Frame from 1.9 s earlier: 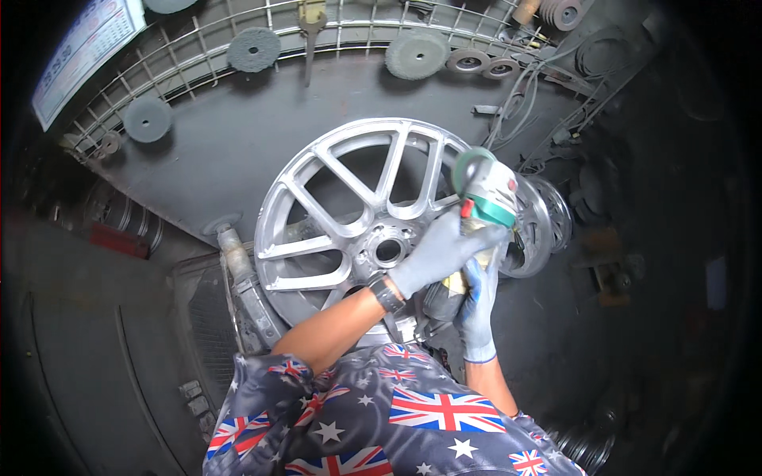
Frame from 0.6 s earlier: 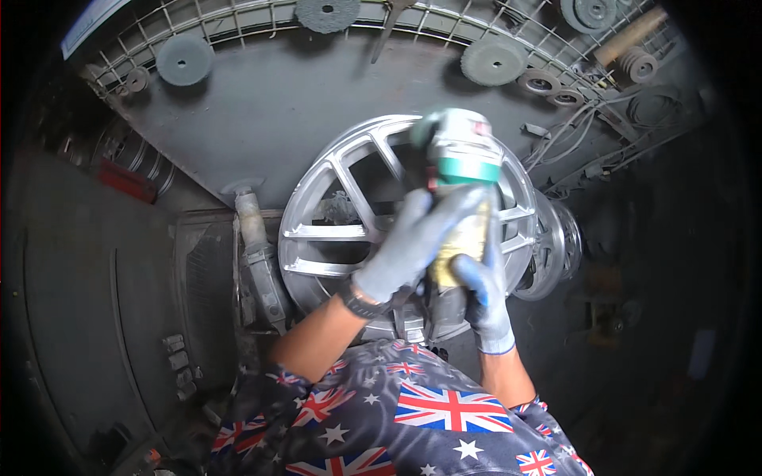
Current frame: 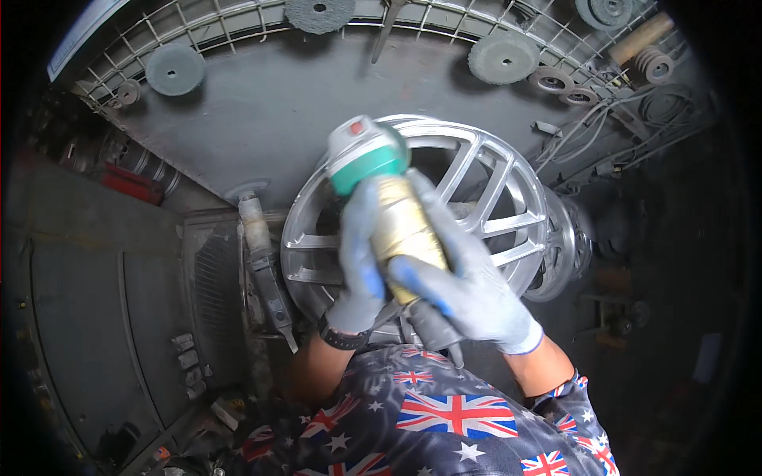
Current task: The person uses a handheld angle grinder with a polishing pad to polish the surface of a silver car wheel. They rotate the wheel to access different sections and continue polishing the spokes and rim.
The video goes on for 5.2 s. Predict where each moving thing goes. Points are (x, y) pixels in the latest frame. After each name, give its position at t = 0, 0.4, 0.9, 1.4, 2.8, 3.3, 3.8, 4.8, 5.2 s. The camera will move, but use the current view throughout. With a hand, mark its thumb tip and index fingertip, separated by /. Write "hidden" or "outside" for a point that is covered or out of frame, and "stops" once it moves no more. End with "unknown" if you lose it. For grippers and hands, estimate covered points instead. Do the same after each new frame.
green and white angle grinder: (391, 214) (523, 209) (347, 218) (490, 182) (372, 232) (524, 210) (378, 230) (387, 229) (505, 221)
left hand: (358, 216)/(367, 182) (542, 172)/(541, 189) (300, 160)/(343, 141) (468, 102)/(486, 119) (326, 201)/(358, 176) (544, 165)/(543, 178) (357, 223)/(399, 211) (382, 226)/(407, 208) (527, 213)/(523, 214)
right hand: (406, 268)/(421, 183) (546, 231)/(516, 204) (371, 251)/(381, 164) (526, 188)/(499, 145) (396, 275)/(402, 188) (548, 239)/(514, 211) (397, 294)/(406, 202) (405, 281)/(419, 197) (498, 250)/(507, 216)

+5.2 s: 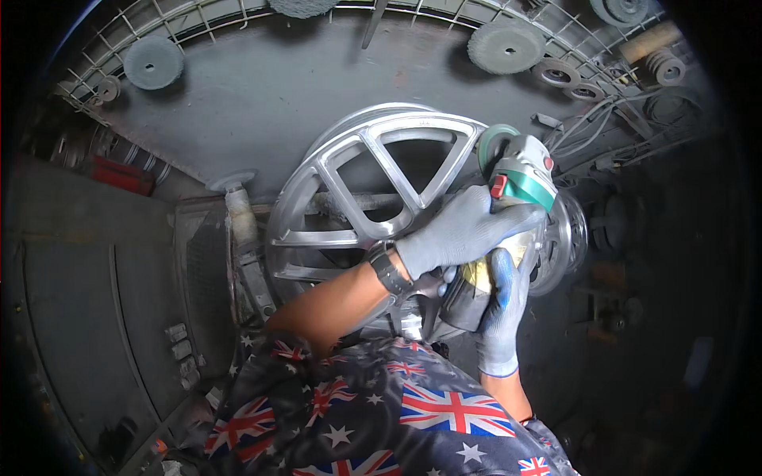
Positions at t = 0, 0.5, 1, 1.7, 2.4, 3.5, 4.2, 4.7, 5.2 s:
green and white angle grinder: (502, 224) (368, 216) (533, 261) (558, 335) (574, 334) (455, 245) (477, 217) (449, 217) (462, 220)
left hand: (526, 218)/(522, 217) (370, 225)/(382, 197) (553, 259)/(543, 260) (319, 201)/(297, 180) (293, 203)/(278, 200) (435, 269)/(444, 237) (482, 228)/(487, 207) (458, 228)/(458, 207) (457, 244)/(467, 221)
right hand: (493, 256)/(505, 218) (388, 284)/(408, 190) (534, 281)/(525, 258) (551, 346)/(553, 320) (563, 351)/(570, 320) (446, 275)/(463, 222) (470, 243)/(490, 201) (451, 247)/(481, 199) (457, 246)/(470, 209)

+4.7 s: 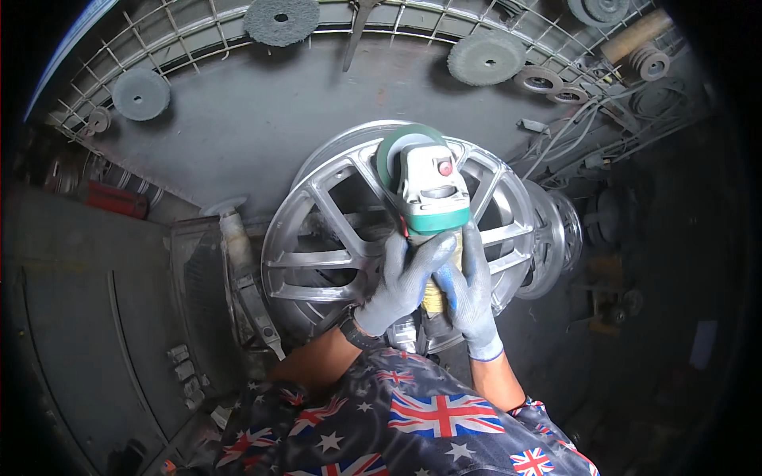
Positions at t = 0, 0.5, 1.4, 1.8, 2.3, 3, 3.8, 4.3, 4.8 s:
green and white angle grinder: (437, 234) (450, 236) (456, 238) (424, 240) (448, 239) (444, 236) (461, 233) (393, 241) (432, 240)
left hand: (446, 244)/(446, 223) (446, 259)/(455, 237) (463, 245)/(463, 226) (430, 257)/(430, 232) (441, 258)/(435, 234) (450, 263)/(459, 232) (465, 244)/(464, 225) (401, 243)/(415, 231) (435, 248)/(431, 226)
right hand: (440, 264)/(467, 213) (446, 262)/(457, 224) (459, 261)/(466, 229) (430, 268)/(444, 226) (443, 269)/(458, 229) (449, 259)/(459, 227) (460, 255)/(468, 226) (404, 275)/(422, 226) (434, 264)/(451, 224)

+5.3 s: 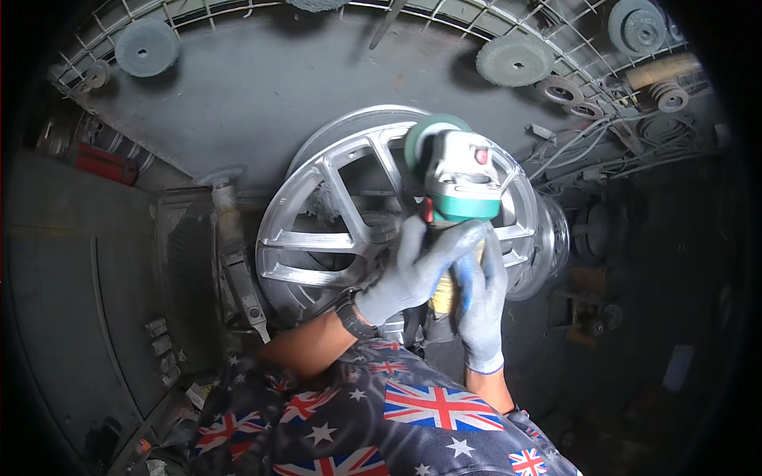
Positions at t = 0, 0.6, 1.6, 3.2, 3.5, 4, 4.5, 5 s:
green and white angle grinder: (458, 228) (479, 231) (452, 227) (399, 233) (459, 233) (430, 227) (430, 221) (472, 233)
left hand: (457, 256)/(474, 229) (485, 244)/(493, 222) (458, 256)/(471, 224) (403, 234)/(423, 220) (447, 255)/(456, 225) (442, 238)/(449, 219) (428, 228)/(438, 215) (473, 231)/(476, 228)
right hand: (460, 253)/(466, 224) (480, 254)/(486, 223) (460, 251)/(467, 220) (414, 269)/(438, 215) (450, 261)/(470, 226) (431, 266)/(459, 218) (427, 259)/(454, 215) (469, 256)/(482, 225)

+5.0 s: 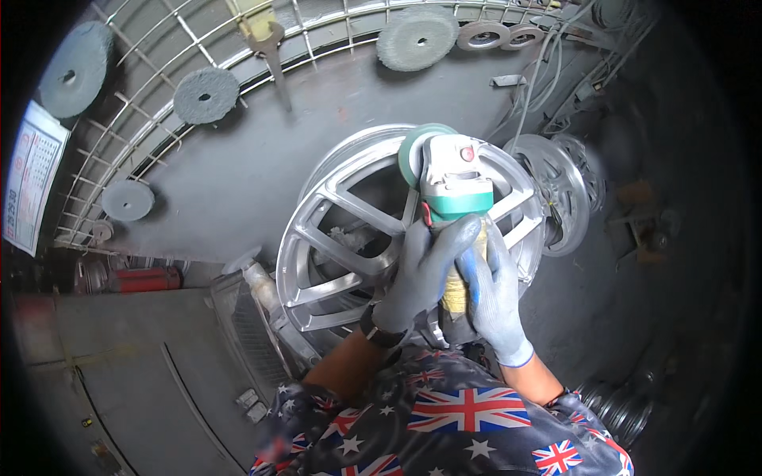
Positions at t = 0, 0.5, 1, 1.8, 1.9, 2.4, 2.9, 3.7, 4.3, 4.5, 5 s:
green and white angle grinder: (456, 228) (411, 240) (356, 279) (350, 277) (368, 260) (483, 221) (310, 299) (477, 217) (436, 221) (504, 215) (366, 260)
left hand: (455, 227)/(462, 220) (418, 248)/(431, 233) (352, 288)/(369, 252) (340, 288)/(359, 250) (351, 275)/(376, 239) (495, 210)/(505, 208) (276, 306)/(299, 264) (467, 159)/(487, 159) (403, 160)/(431, 153) (506, 153)/(523, 166) (342, 258)/(375, 224)
right hand: (455, 255)/(466, 215) (424, 272)/(434, 223) (374, 311)/(375, 250) (372, 307)/(369, 244) (386, 294)/(382, 231) (486, 245)/(487, 206) (343, 342)/(322, 257) (503, 229)/(477, 178) (463, 244)/(459, 171) (535, 225)/(519, 176) (392, 309)/(393, 224)

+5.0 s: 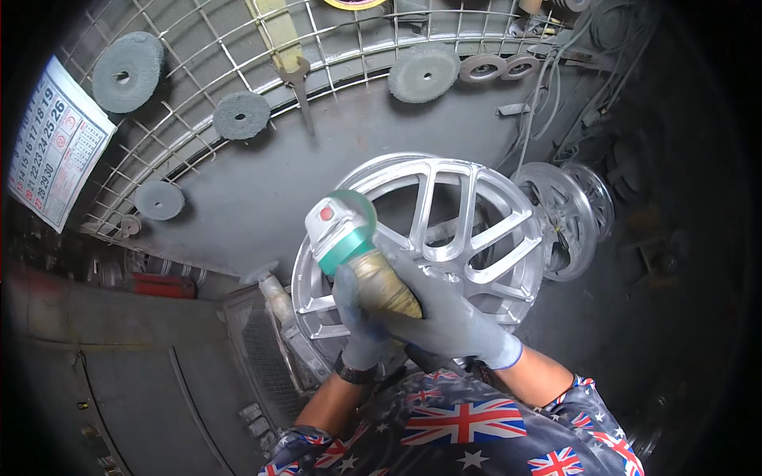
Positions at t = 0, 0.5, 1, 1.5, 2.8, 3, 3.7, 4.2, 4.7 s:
green and white angle grinder: (367, 271) (410, 247) (450, 243) (376, 265) (559, 342) (562, 348) (456, 278) (419, 257) (434, 250)
left hand: (346, 268)/(377, 242) (411, 248)/(425, 232) (445, 244)/(453, 232) (364, 274)/(388, 244) (312, 272)/(301, 274) (313, 286)/(304, 286) (390, 319)/(379, 293) (427, 255)/(427, 235) (440, 254)/(438, 235)
right hand: (389, 316)/(391, 240) (412, 292)/(435, 224) (440, 280)/(461, 225) (397, 310)/(408, 236) (560, 363)/(550, 337) (556, 374)/(555, 338) (452, 307)/(453, 266) (424, 286)/(432, 226) (435, 280)/(440, 234)

